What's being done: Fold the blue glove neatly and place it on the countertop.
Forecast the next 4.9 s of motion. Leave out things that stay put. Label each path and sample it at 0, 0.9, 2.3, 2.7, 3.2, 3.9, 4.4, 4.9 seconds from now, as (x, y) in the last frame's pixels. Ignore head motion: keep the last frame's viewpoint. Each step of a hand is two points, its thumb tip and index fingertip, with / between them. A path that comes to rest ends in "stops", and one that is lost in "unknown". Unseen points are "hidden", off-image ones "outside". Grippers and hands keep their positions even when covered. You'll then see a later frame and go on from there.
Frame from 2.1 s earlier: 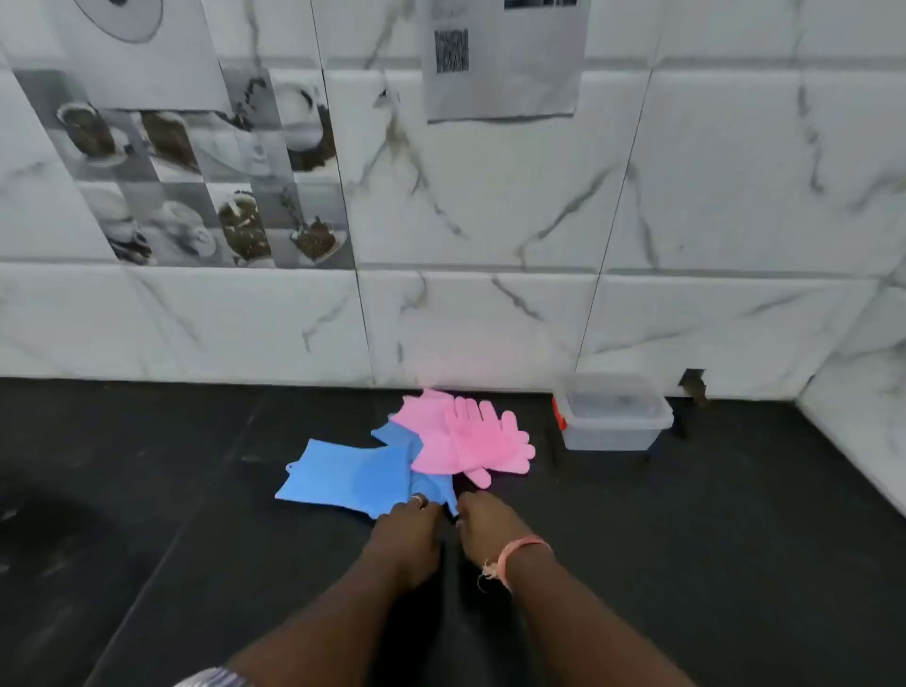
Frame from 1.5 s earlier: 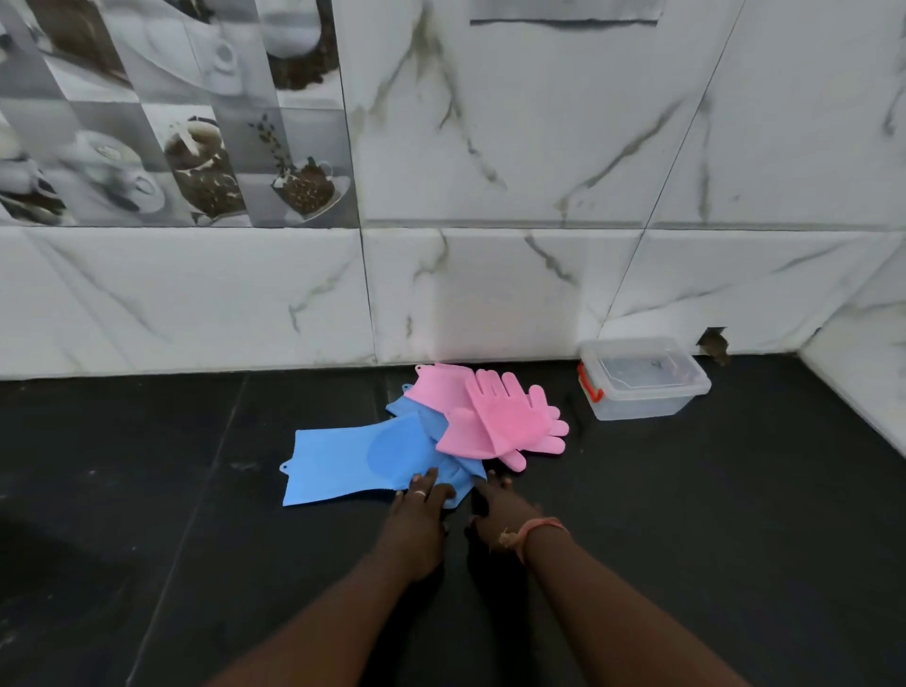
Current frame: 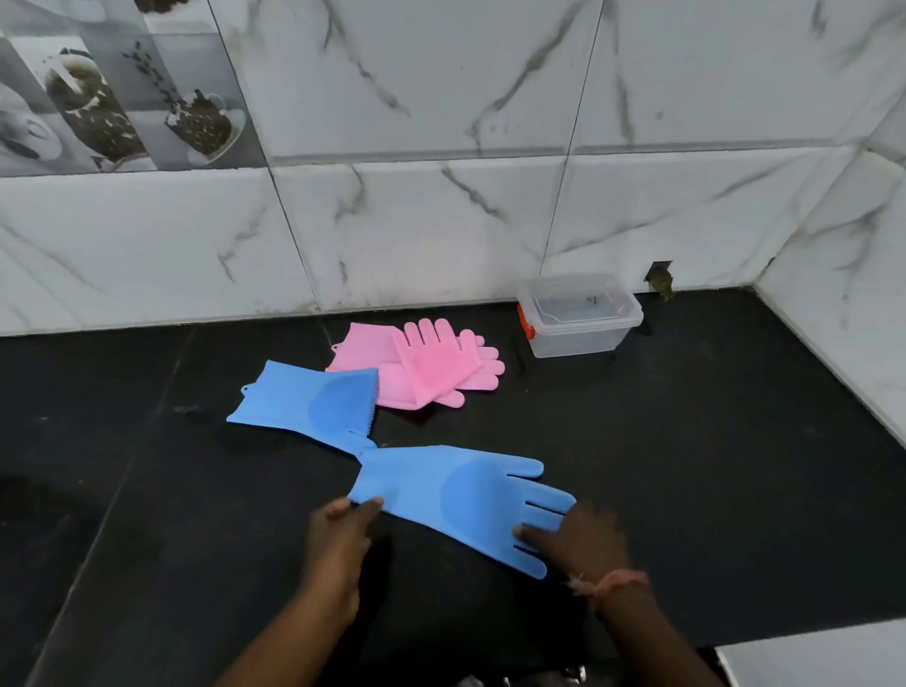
blue silicone glove: (460, 499) (447, 510) (466, 447) stops
blue silicone glove: (311, 404) (311, 404) (314, 401) (399, 483) (446, 539) (484, 523) (479, 502) (479, 501)
left hand: (384, 503)/(362, 503) (405, 600)/(394, 612) (362, 454)/(359, 421) (352, 370)/(350, 395) (423, 514)/(429, 488) (456, 484)/(456, 472) (449, 466)/(449, 450) (440, 471)/(435, 463)
right hand: (516, 527)/(565, 513) (504, 448)/(550, 421) (468, 481)/(484, 438) (399, 483)/(438, 417) (457, 492)/(456, 501) (502, 491)/(497, 470) (499, 469)/(497, 447) (495, 469)/(497, 459)

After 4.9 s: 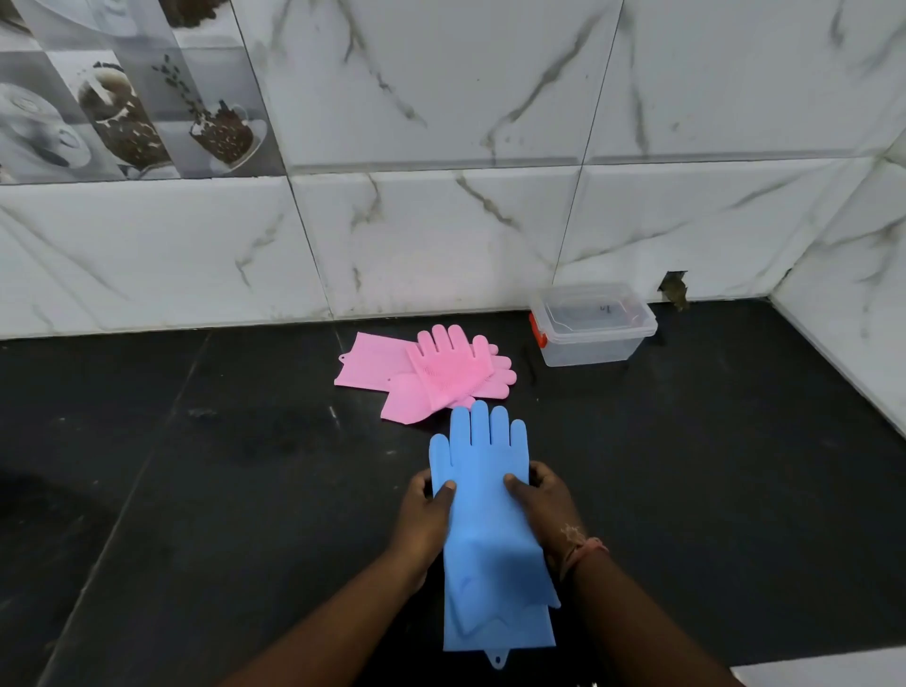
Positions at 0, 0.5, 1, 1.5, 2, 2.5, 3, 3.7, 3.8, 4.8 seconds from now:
blue silicone glove: (503, 633) (503, 633) hidden hidden hidden hidden (496, 540) (494, 536) stops
left hand: (450, 478)/(445, 470) (464, 590)/(441, 565) (465, 595)/(445, 582) (467, 599)/(444, 596) (456, 594)/(441, 595) (469, 595)/(448, 599) (449, 459)/(434, 463) (447, 456)/(438, 463) (447, 456)/(436, 464) (462, 569)/(443, 560)
right hand: (506, 477)/(508, 467) (519, 564)/(524, 524) (525, 568)/(529, 540) (548, 581)/(530, 538) (537, 570)/(532, 538) (537, 565)/(533, 538) (511, 461)/(527, 460) (523, 443)/(529, 456) (520, 444)/(527, 458) (531, 562)/(541, 555)

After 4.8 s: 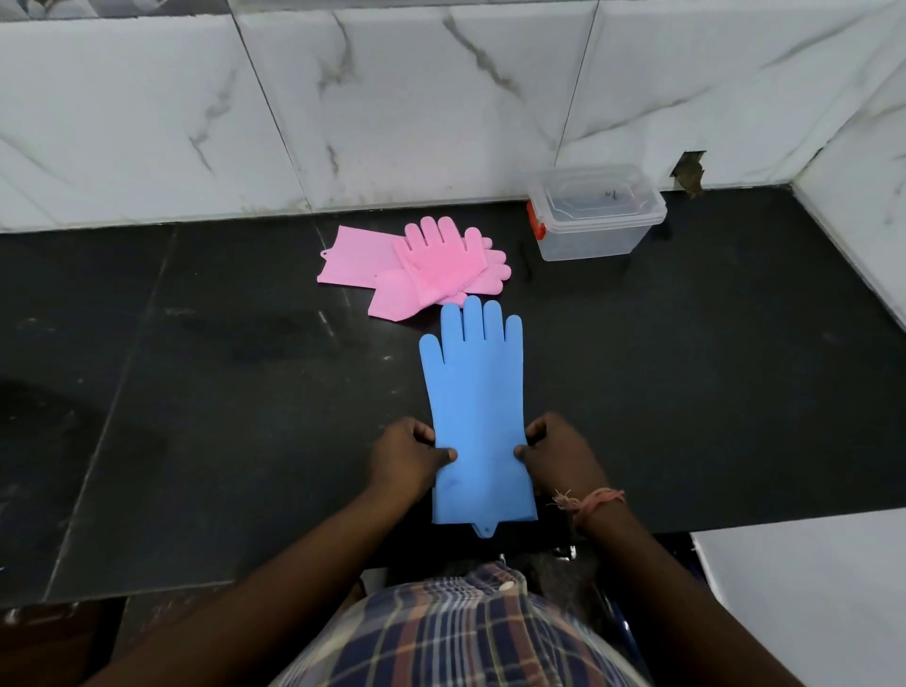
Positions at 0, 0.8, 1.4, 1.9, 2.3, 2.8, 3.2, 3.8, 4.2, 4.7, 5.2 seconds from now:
blue silicone glove: (478, 422) (475, 422) (476, 423) (476, 423) (476, 423) (476, 423) (476, 423) (478, 421) (479, 400) (479, 373) (489, 366)
blue silicone glove: (477, 414) (474, 415) (476, 416) (476, 416) (476, 416) (476, 416) (476, 416) (478, 418) (479, 397) (479, 370) (489, 363)
left hand: (452, 454)/(434, 446) (434, 446)/(428, 452) (469, 402)/(461, 356) (470, 372)/(468, 324) (465, 366)/(461, 326) (463, 367)/(462, 328) (422, 473)/(442, 455) (429, 439)/(446, 415) (443, 429)/(445, 425) (476, 391)/(466, 384) (478, 384)/(467, 393)
right hand: (519, 448)/(529, 441) (510, 456)/(531, 459) (480, 388)/(492, 348) (480, 357)/(482, 323) (473, 357)/(477, 317) (475, 359)/(480, 319) (514, 457)/(497, 433) (539, 447)/(507, 427) (477, 475)/(485, 432) (469, 433)/(496, 363) (424, 472)/(482, 391)

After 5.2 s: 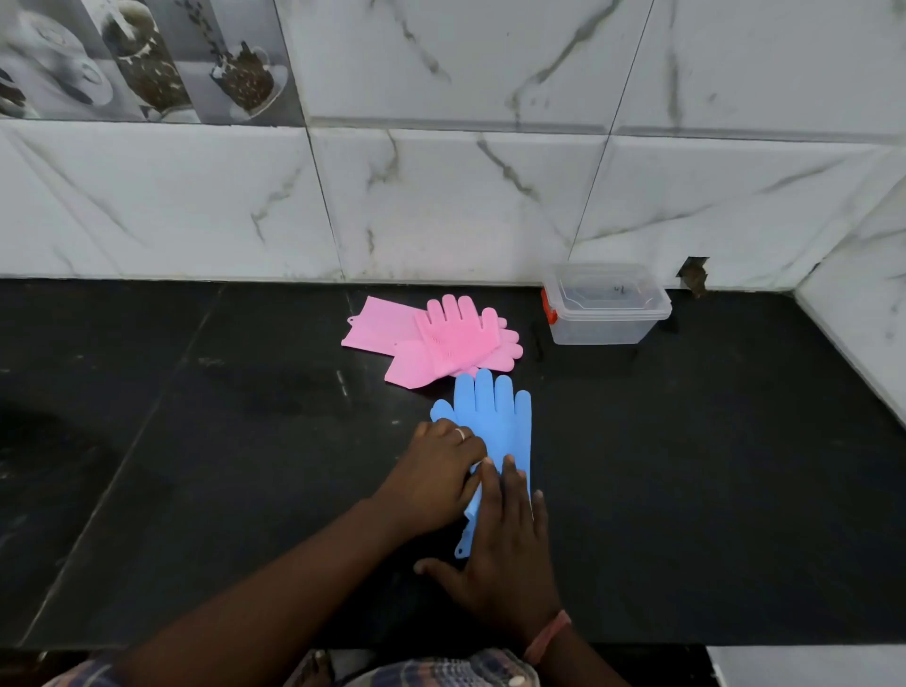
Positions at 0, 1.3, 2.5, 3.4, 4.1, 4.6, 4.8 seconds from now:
blue silicone glove: (495, 442) (428, 490) (432, 481) (415, 471) (422, 479) (422, 483) (413, 480)
blue silicone glove: (495, 439) (428, 487) (433, 479) (413, 468) (422, 476) (421, 481) (412, 478)
left hand: (484, 458)/(472, 467) (376, 448)/(369, 450) (414, 482)/(419, 444) (352, 479)/(346, 478) (361, 463)/(370, 466) (352, 468)/(362, 466) (352, 469)/(361, 467)
right hand: (422, 545)/(487, 466) (521, 448)/(523, 472) (453, 467)/(494, 429) (410, 481)/(436, 443) (427, 476)/(452, 440) (491, 476)/(504, 473) (481, 458)/(493, 436)

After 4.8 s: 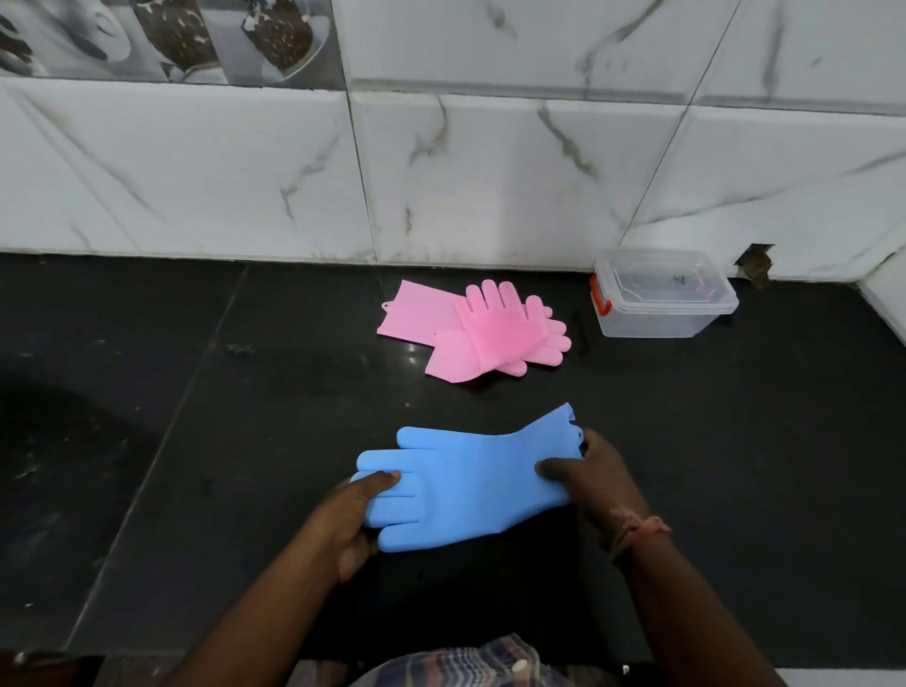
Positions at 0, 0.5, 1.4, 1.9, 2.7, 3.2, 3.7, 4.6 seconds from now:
blue silicone glove: (464, 484) (456, 460) (445, 456) (463, 462) (449, 481) (489, 459) (489, 486) (611, 423)
blue silicone glove: (464, 483) (399, 490) (412, 490) hidden hidden hidden hidden hidden
left hand: (401, 472)/(408, 468) (395, 462)/(388, 470) (393, 453)/(398, 434) (418, 471)/(438, 452) (427, 473)/(428, 452) (438, 441)/(426, 403) (446, 467)/(443, 489) (601, 407)/(586, 412)
right hand: (540, 465)/(551, 441) (395, 520)/(406, 467) (412, 534)/(426, 486) (404, 546)/(409, 485) (495, 474)/(491, 451) (496, 518)/(493, 499) (521, 484)/(547, 471) (654, 412)/(650, 415)

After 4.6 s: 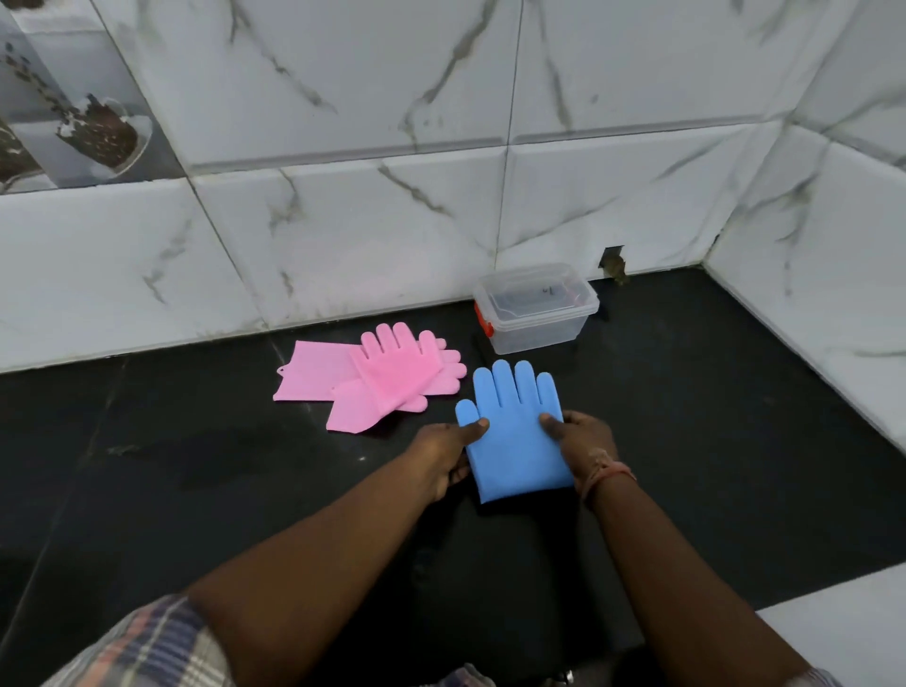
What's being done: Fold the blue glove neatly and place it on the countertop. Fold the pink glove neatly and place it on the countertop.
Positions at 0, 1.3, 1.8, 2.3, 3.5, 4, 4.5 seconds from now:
pink silicone glove: (388, 377) (374, 344) (359, 508) (369, 521) (386, 506) (388, 498) (388, 498)
pink silicone glove: (321, 371) (321, 371) (321, 371) (321, 371) (321, 371) (321, 371) (325, 348)
left hand: (491, 425)/(483, 432) (344, 392)/(344, 389) (353, 453)/(383, 468) (345, 443)/(344, 438) (345, 500)/(338, 471) (360, 478)/(349, 428) (360, 478)/(350, 421)
right hand: (539, 418)/(539, 421) (384, 356)/(391, 355) (343, 495)/(343, 467) (371, 504)/(399, 468) (404, 485)/(417, 472) (365, 397)/(374, 379) (387, 349)/(389, 344)

